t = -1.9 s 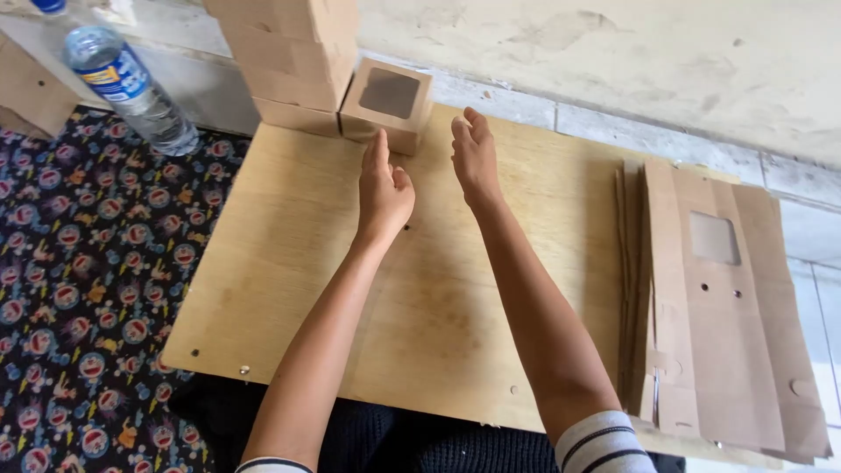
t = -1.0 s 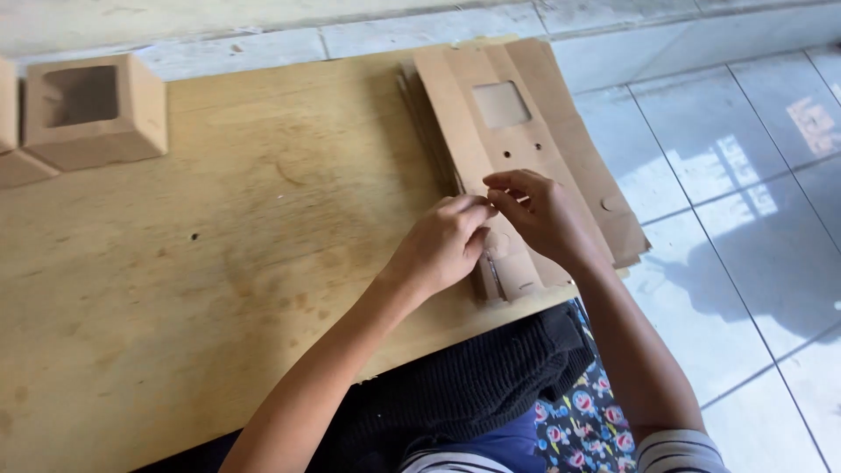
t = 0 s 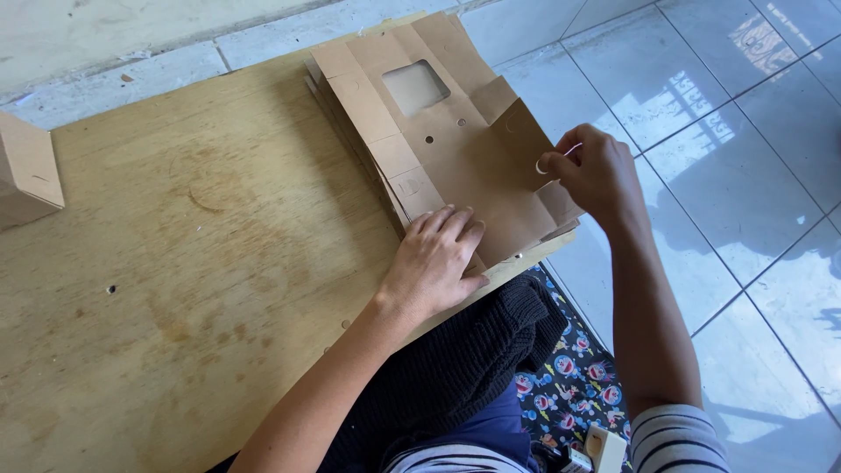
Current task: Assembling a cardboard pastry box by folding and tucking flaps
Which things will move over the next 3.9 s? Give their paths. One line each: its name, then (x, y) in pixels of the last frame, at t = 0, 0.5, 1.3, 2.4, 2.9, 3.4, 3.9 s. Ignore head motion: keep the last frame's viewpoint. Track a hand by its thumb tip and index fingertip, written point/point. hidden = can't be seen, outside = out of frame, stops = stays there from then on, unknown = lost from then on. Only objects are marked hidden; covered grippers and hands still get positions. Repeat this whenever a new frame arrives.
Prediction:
flat brown cardboard box blank with window: (451, 139) (517, 130) (469, 226) (478, 219) stops
left hand: (483, 276)/(480, 226) (513, 256)/(525, 220) (433, 321)/(450, 305) (442, 284)/(444, 262) (459, 307)/(469, 285) (454, 324)/(444, 282) (445, 319)/(438, 281)
right hand: (551, 158)/(560, 155) (627, 132)/(631, 120) (532, 274)/(543, 241) (492, 278)/(497, 275) (475, 298)/(468, 286) (498, 318)/(505, 290) (490, 316)/(497, 283)

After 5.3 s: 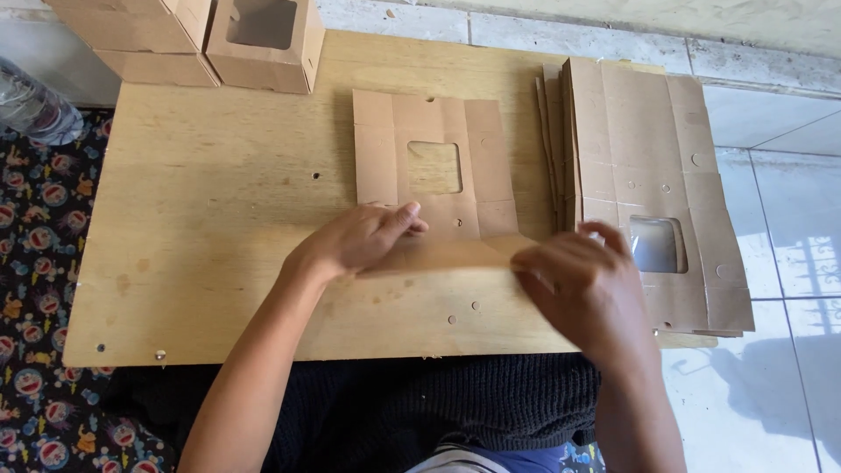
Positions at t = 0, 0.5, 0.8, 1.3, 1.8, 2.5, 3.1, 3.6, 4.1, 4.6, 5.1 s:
flat brown cardboard box blank with window: (438, 221) (433, 181) (429, 177) (432, 173) (432, 176) (431, 174) (434, 174) (434, 174) (431, 173) (435, 170) (440, 175)
left hand: (412, 203)/(423, 231) (399, 192)/(375, 215) (401, 205)/(374, 208) (391, 210)/(346, 157) (450, 277)/(424, 230) (445, 273)/(434, 238) (449, 270)/(436, 237) (438, 269)/(404, 230) (437, 271)/(411, 232) (411, 178)/(401, 154) (451, 131)/(441, 114)
right hand: (523, 255)/(520, 264) (487, 141)/(487, 136) (475, 159)/(472, 101) (427, 259)/(416, 229) (430, 271)/(431, 229) (444, 269)/(445, 229) (447, 270)/(445, 231) (473, 263)/(482, 229) (446, 267)/(447, 229) (475, 250)/(489, 219) (463, 265)/(463, 240)

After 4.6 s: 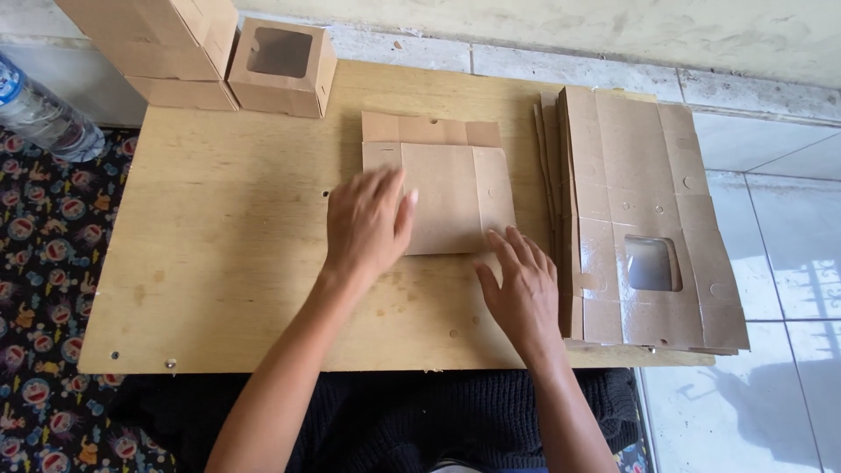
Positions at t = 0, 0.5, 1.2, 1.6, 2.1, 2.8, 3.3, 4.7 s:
flat brown cardboard box blank with window: (438, 187) (443, 192) (418, 263) (383, 274) (364, 269) (406, 186) (419, 171) (419, 176)
left hand: (414, 193)/(406, 171) (453, 150)/(444, 134) (395, 369)/(407, 354) (265, 335)/(277, 341) (207, 288)/(249, 250) (387, 90)/(397, 94) (401, 211)/(424, 187) (401, 270)/(433, 239)
right hand: (475, 263)/(489, 233) (464, 277)/(464, 253) (548, 289)/(544, 272) (483, 190)/(503, 161) (476, 223)/(495, 186) (483, 236)/(500, 190) (485, 242)/(512, 206) (459, 258)/(463, 261)

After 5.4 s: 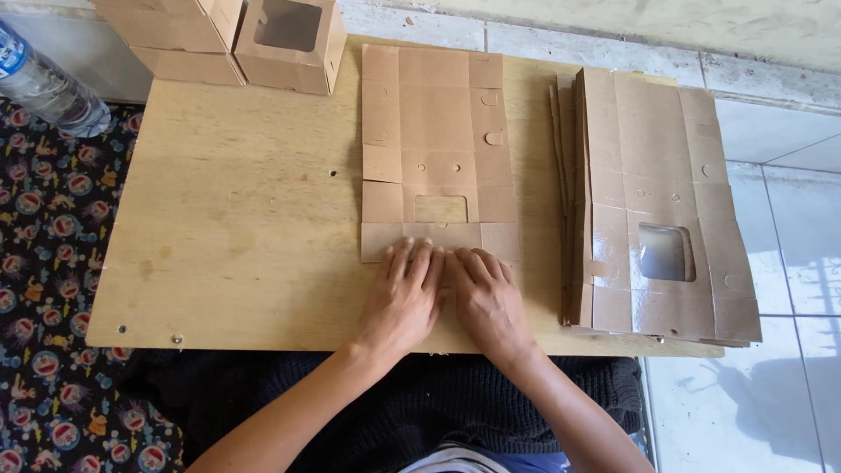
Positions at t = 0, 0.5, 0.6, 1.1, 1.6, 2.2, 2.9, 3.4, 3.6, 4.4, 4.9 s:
flat brown cardboard box blank with window: (438, 156) (438, 159) (437, 160) (437, 159) (439, 159) (445, 193) (440, 158) (442, 152) (442, 153) (446, 157) (449, 156)
left hand: (441, 296)/(439, 249) (436, 299)/(416, 257) (438, 299)/(419, 257) (429, 291)/(420, 259) (410, 259)/(420, 234) (417, 204)/(410, 228) (417, 207)/(419, 173) (448, 253)/(438, 214) (440, 250)/(434, 214) (445, 259)/(440, 222) (440, 258)/(432, 221)
right hand: (459, 274)/(446, 259) (507, 276)/(485, 255) (503, 277)/(481, 255) (485, 277)/(468, 256) (459, 267)/(454, 220) (495, 255)/(497, 269) (468, 135)/(475, 115) (474, 152)/(467, 109) (467, 230)/(444, 206) (447, 254)/(454, 217) (456, 253)/(480, 221)

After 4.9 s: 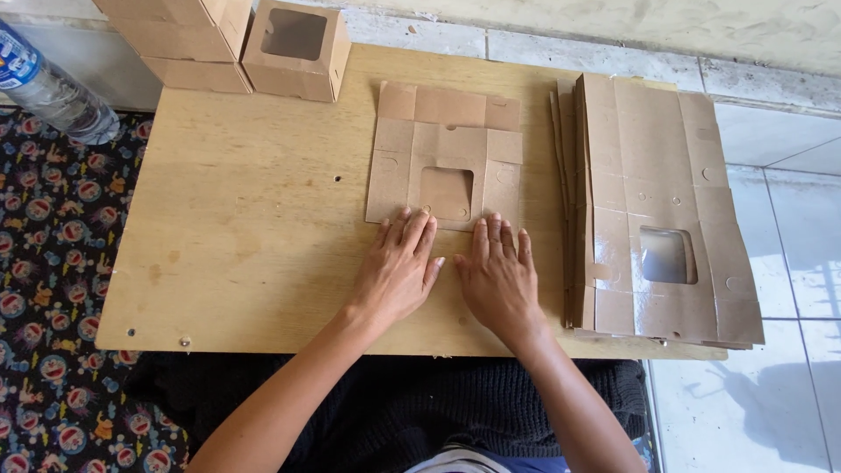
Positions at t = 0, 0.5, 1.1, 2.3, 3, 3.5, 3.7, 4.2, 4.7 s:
flat brown cardboard box blank with window: (447, 159) (449, 160) (449, 156) (418, 204) (439, 214) (458, 188) (453, 177) (445, 174) (446, 174)
left hand: (439, 260)/(431, 223) (439, 261)/(422, 218) (386, 162)/(369, 134) (491, 281)/(510, 279) (488, 293)/(508, 280) (401, 259)/(443, 261) (376, 257)/(407, 232) (482, 328)/(478, 294) (468, 321)/(463, 275)
right hand: (455, 254)/(479, 223) (460, 254)/(474, 224) (473, 250)/(479, 219) (530, 213)/(530, 194) (569, 225)/(600, 174) (584, 257)/(581, 243) (545, 286)/(545, 273) (503, 302)/(533, 269) (466, 320)/(474, 280)

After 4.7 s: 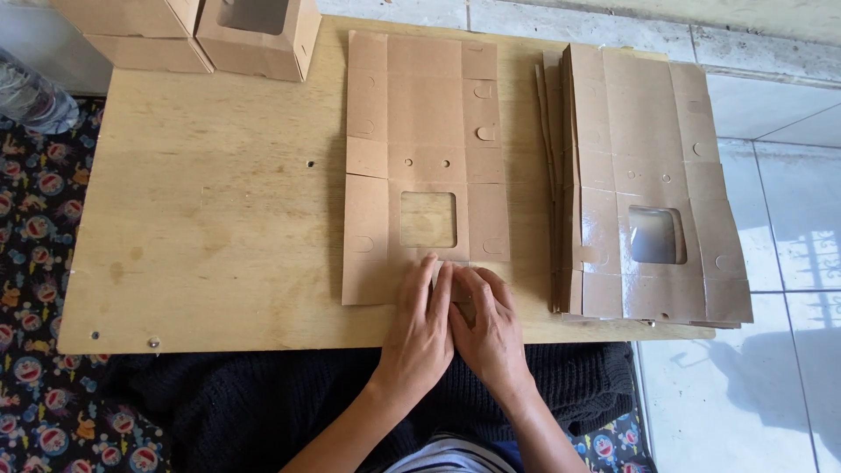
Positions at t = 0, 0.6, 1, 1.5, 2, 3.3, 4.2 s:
left hand: (454, 311)/(447, 264) (457, 315)/(447, 278) (453, 316)/(448, 276) (432, 307)/(433, 272) (364, 313)/(329, 265) (404, 300)/(408, 275) (355, 262)/(334, 225)
right hand: (452, 310)/(459, 269) (470, 287)/(470, 260) (459, 294)/(463, 264) (443, 289)/(438, 260) (436, 299)/(417, 263) (430, 309)/(419, 272) (419, 300)/(406, 271)

